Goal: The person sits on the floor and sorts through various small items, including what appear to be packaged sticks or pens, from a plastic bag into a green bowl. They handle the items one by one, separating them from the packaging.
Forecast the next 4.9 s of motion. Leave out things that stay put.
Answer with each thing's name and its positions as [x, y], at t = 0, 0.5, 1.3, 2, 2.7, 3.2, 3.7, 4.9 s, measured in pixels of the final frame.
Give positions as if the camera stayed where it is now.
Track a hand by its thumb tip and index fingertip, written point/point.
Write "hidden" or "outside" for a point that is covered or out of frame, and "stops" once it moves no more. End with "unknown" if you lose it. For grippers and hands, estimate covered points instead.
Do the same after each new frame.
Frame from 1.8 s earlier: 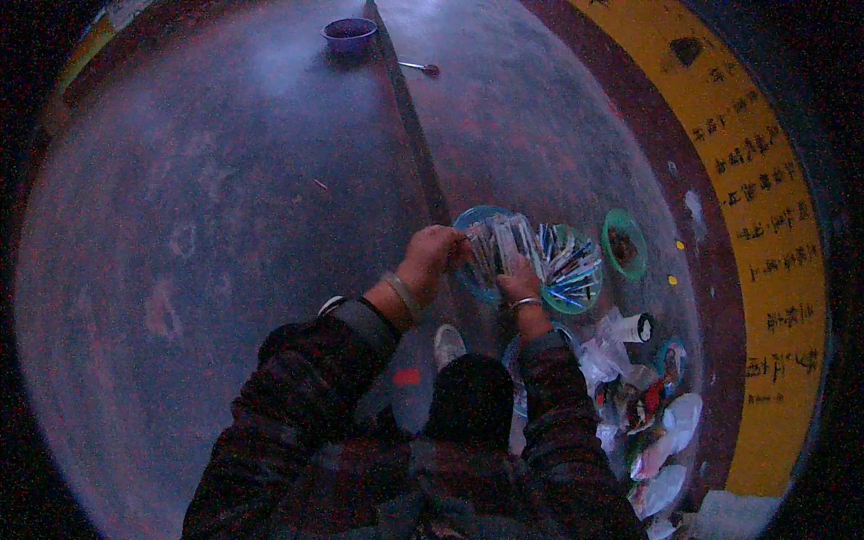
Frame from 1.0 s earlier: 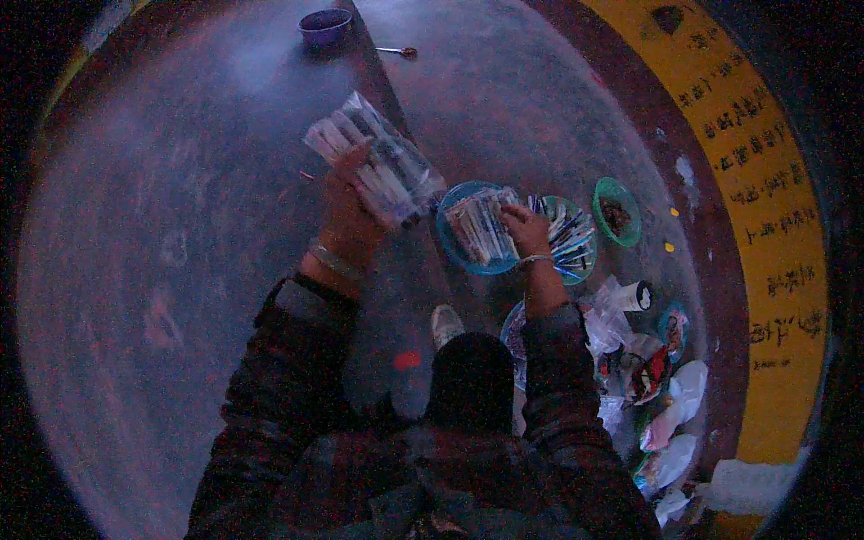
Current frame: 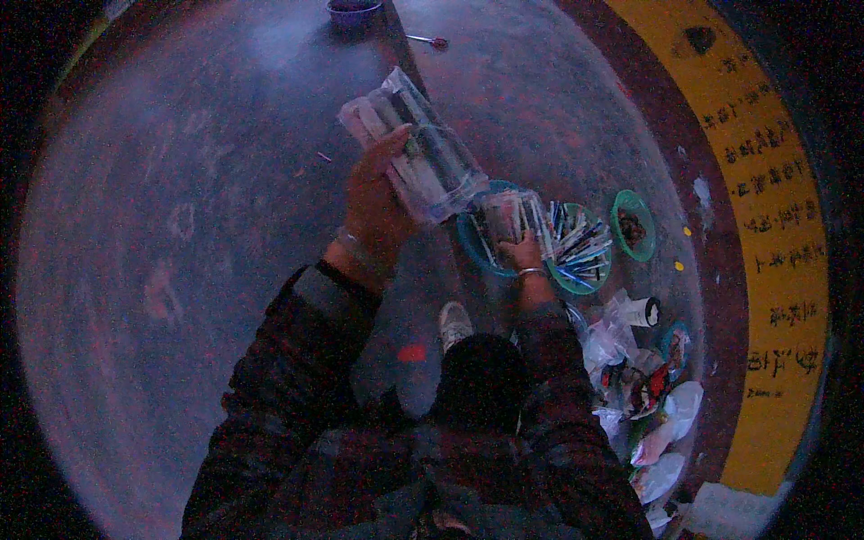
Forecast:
clear packet of white pens: [414, 148] [429, 145] [434, 146] [432, 149] [439, 159] [428, 187] [436, 258] [418, 166]
clear plastic pen bag: [510, 225] [506, 233] [508, 241] [513, 231] [554, 231] [595, 243] [609, 329] [619, 319]
left hand: [399, 130]/[416, 119] [421, 126]/[440, 117] [439, 137]/[446, 127] [430, 128]/[440, 124] [438, 133]/[445, 129] [433, 165]/[444, 159] [438, 242]/[451, 227] [410, 151]/[421, 143]
right hand: [498, 245]/[523, 229] [521, 250]/[522, 243] [528, 270]/[537, 265] [548, 230]/[553, 228] [591, 213]/[596, 209] [636, 228]/[641, 224] [642, 335]/[643, 332] [520, 206]/[524, 194]

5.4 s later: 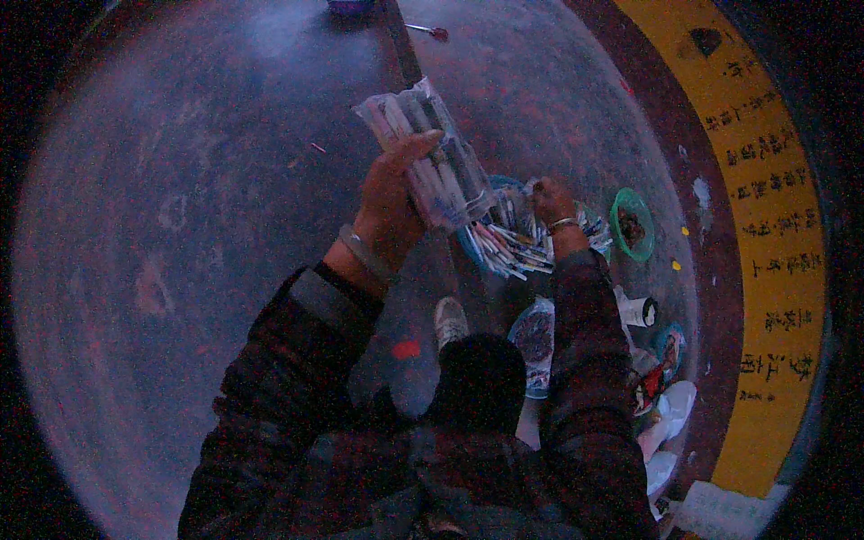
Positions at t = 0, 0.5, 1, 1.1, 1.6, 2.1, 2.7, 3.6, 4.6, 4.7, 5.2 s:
clear packet of white pens: [427, 154] [431, 154] [433, 155] [431, 158] [420, 162] [389, 175] [398, 163] [426, 158] [441, 153] [445, 151] [438, 146]
clear plastic pen bag: [514, 207] [510, 194] [505, 192] [508, 191] [559, 184] [626, 317] [621, 318] hidden hidden hidden hidden
left hand: [428, 136]/[438, 129] [428, 136]/[444, 132] [439, 134]/[450, 131] [436, 137]/[446, 133] [423, 139]/[432, 135] [396, 172]/[403, 150] [393, 142]/[397, 136] [433, 136]/[436, 131] [451, 133]/[460, 133] [451, 132]/[459, 131] [451, 124]/[459, 125]
right hand: [534, 191]/[534, 186] [529, 185]/[527, 179] [515, 173]/[514, 169] [519, 166]/[516, 165] [593, 166]/[590, 162] [661, 318]/[661, 316] [464, 231]/[454, 216] [472, 232]/[472, 221] [500, 187]/[501, 179] stops

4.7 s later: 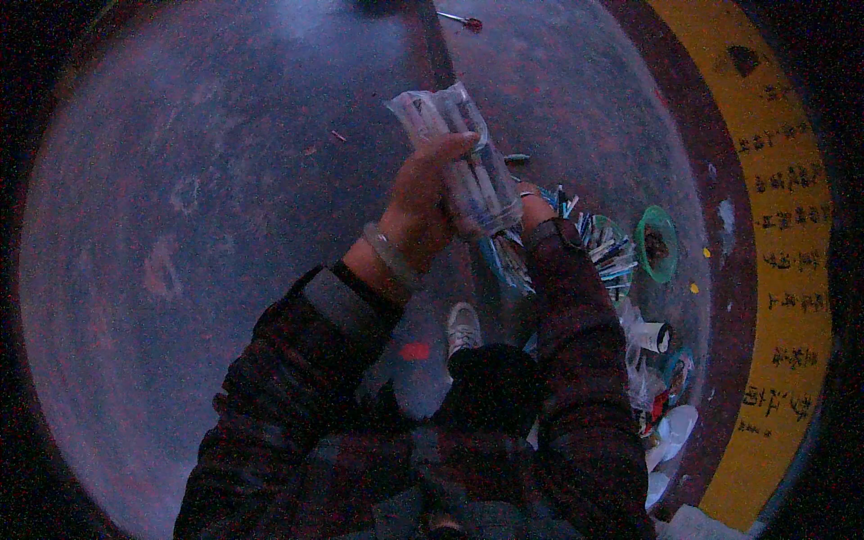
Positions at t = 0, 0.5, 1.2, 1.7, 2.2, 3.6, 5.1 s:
clear packet of white pens: [456, 159] [448, 153] [445, 167] [440, 173] [438, 178] [413, 187] [410, 196]
clear plastic pen bag: hidden hidden [518, 194] [528, 209] [549, 194] [530, 238] [532, 264]
left hand: [466, 135]/[474, 135] [466, 126]/[475, 127] [455, 142]/[463, 140] [451, 147]/[455, 142] [451, 149]/[460, 143] [417, 160]/[423, 156] [417, 165]/[424, 158]
right hand: [510, 196]/[510, 186] [515, 200]/[515, 191] [533, 194]/[531, 187] [541, 205]/[544, 194] [569, 180]/[571, 174] [490, 232]/[506, 208] [553, 237]/[557, 236]

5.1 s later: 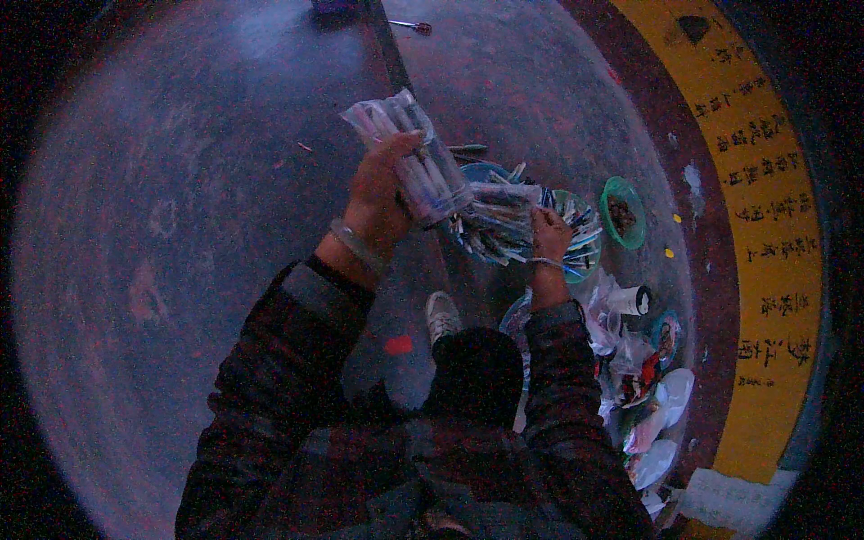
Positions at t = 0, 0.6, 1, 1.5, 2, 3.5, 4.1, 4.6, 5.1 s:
clear packet of white pens: [409, 157] [409, 158] [409, 162] [392, 165] [383, 155] [385, 140] [390, 155] [399, 162] [403, 169]
clear plastic pen bag: [505, 207] [564, 224] [570, 278] [529, 309] stops
clear plastic pen bag: hidden hidden hidden hidden [513, 194] [503, 175] [509, 207] [552, 199] [597, 236]
left hand: [414, 132]/[420, 129] [413, 134]/[421, 133] [415, 138]/[420, 133] [397, 142]/[398, 133] [382, 132]/[385, 127] [390, 118]/[392, 115] [395, 127]/[401, 126] [407, 134]/[412, 133] [411, 144]/[420, 140]
right hand: [534, 210]/[538, 210] [596, 215]/[598, 215] [594, 237]/[597, 235] [540, 218]/[538, 222] [514, 178]/[521, 170] [549, 207]/[556, 206] [549, 217]/[555, 217] [579, 173]/[581, 173] [609, 238]/[618, 234]

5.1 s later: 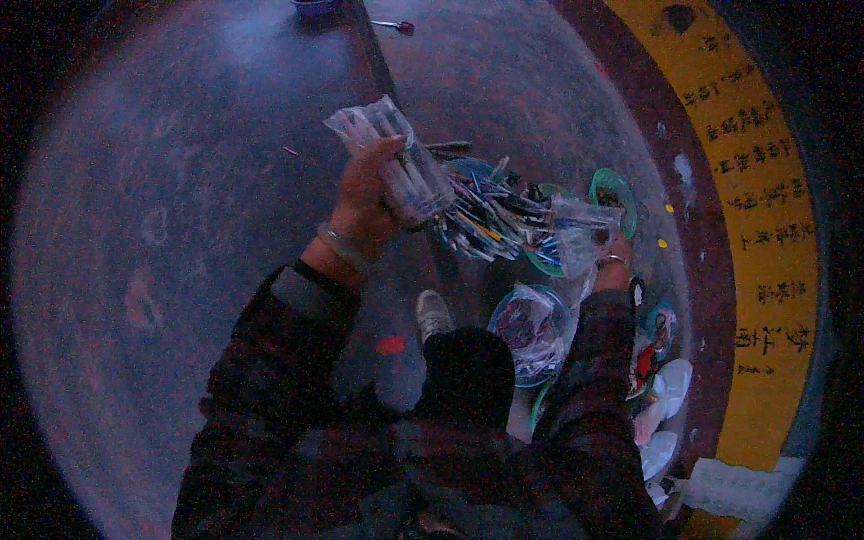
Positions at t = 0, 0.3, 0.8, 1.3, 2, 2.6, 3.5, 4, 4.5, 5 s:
clear packet of white pens: [391, 159] [391, 169] [400, 172] [361, 156] [317, 128] [199, 158] [200, 153] [229, 155] [163, 210] [68, 326]
clear plastic pen bag: [585, 229] [597, 218] [594, 206] [623, 229] [591, 288] [590, 301] [589, 321] stops
gray pen: [451, 146] [451, 146] [451, 146] [451, 146] [451, 146] [436, 147] [350, 126] [380, 162] [277, 178] [297, 194]
black pen: hidden hidden hidden [380, 178] [380, 178] [380, 178] [380, 178] [420, 166] hidden hidden
left hand: [399, 136]/[408, 133] [398, 147]/[406, 142] [406, 148]/[415, 141] [350, 133]/[359, 126] [301, 114]/[309, 107] [173, 146]/[190, 139] [167, 143]/[192, 138] [205, 149]/[224, 149] [141, 206]/[167, 195] [48, 311]/[70, 286]
right hand: [601, 237]/[609, 233] [613, 238]/[623, 231] [627, 204]/[631, 200] [649, 244]/[653, 241] [610, 244]/[617, 238] [465, 156]/[458, 140] [376, 141]/[377, 134] [394, 171]/[398, 171] [301, 188]/[305, 181] [374, 197]/[392, 175]

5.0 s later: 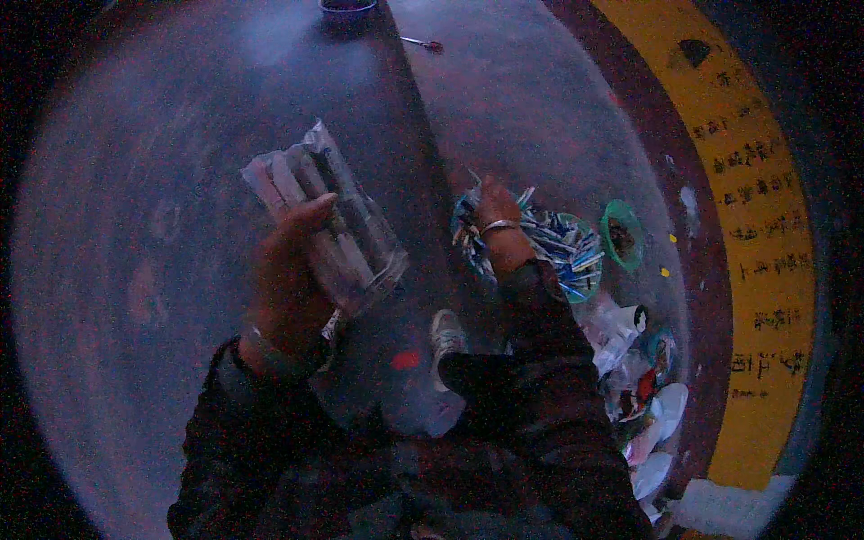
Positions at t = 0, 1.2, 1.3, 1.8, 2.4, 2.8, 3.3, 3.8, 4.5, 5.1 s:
clear packet of white pens: [328, 219] [410, 180] [420, 184] [449, 202] [439, 216] [460, 206] [466, 208] [457, 214] [449, 204] [469, 202]
left hand: [305, 192]/[342, 181] [415, 163]/[423, 166] [421, 167]/[429, 170] [452, 186]/[454, 183] [444, 202]/[444, 200] [465, 190]/[466, 188] [468, 194]/[469, 190] [464, 195]/[465, 192] [457, 188]/[458, 186] [477, 185]/[483, 185]
right hand: [475, 195]/[486, 182] [533, 187]/[532, 188] [522, 181]/[518, 179] [505, 193]/[506, 185] [537, 240]/[538, 218] [545, 233]/[544, 212] [535, 249]/[536, 232] [560, 239]/[553, 233] [510, 217]/[519, 210] [557, 248]/[559, 241]

